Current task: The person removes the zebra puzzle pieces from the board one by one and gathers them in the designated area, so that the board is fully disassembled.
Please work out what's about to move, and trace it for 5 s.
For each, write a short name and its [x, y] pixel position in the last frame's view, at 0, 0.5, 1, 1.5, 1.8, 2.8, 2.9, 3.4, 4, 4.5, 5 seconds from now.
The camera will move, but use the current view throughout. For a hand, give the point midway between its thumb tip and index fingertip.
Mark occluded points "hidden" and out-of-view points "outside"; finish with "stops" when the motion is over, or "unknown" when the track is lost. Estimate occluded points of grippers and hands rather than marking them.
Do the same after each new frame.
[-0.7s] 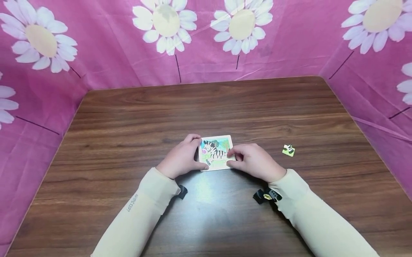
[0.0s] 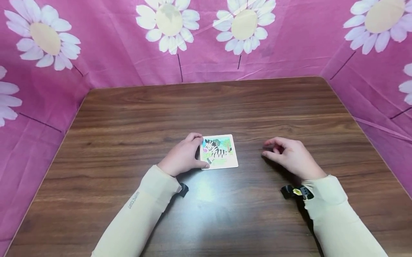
green puzzle piece with zebra hind leg: [293, 149] [296, 148] [294, 150] [270, 151] [254, 152] [228, 158] [229, 158] [229, 156] [228, 156] [230, 154] hidden
right hand: [268, 151] [298, 148] [303, 153] [279, 155] [263, 156] [236, 161] [236, 161] [233, 159] stops

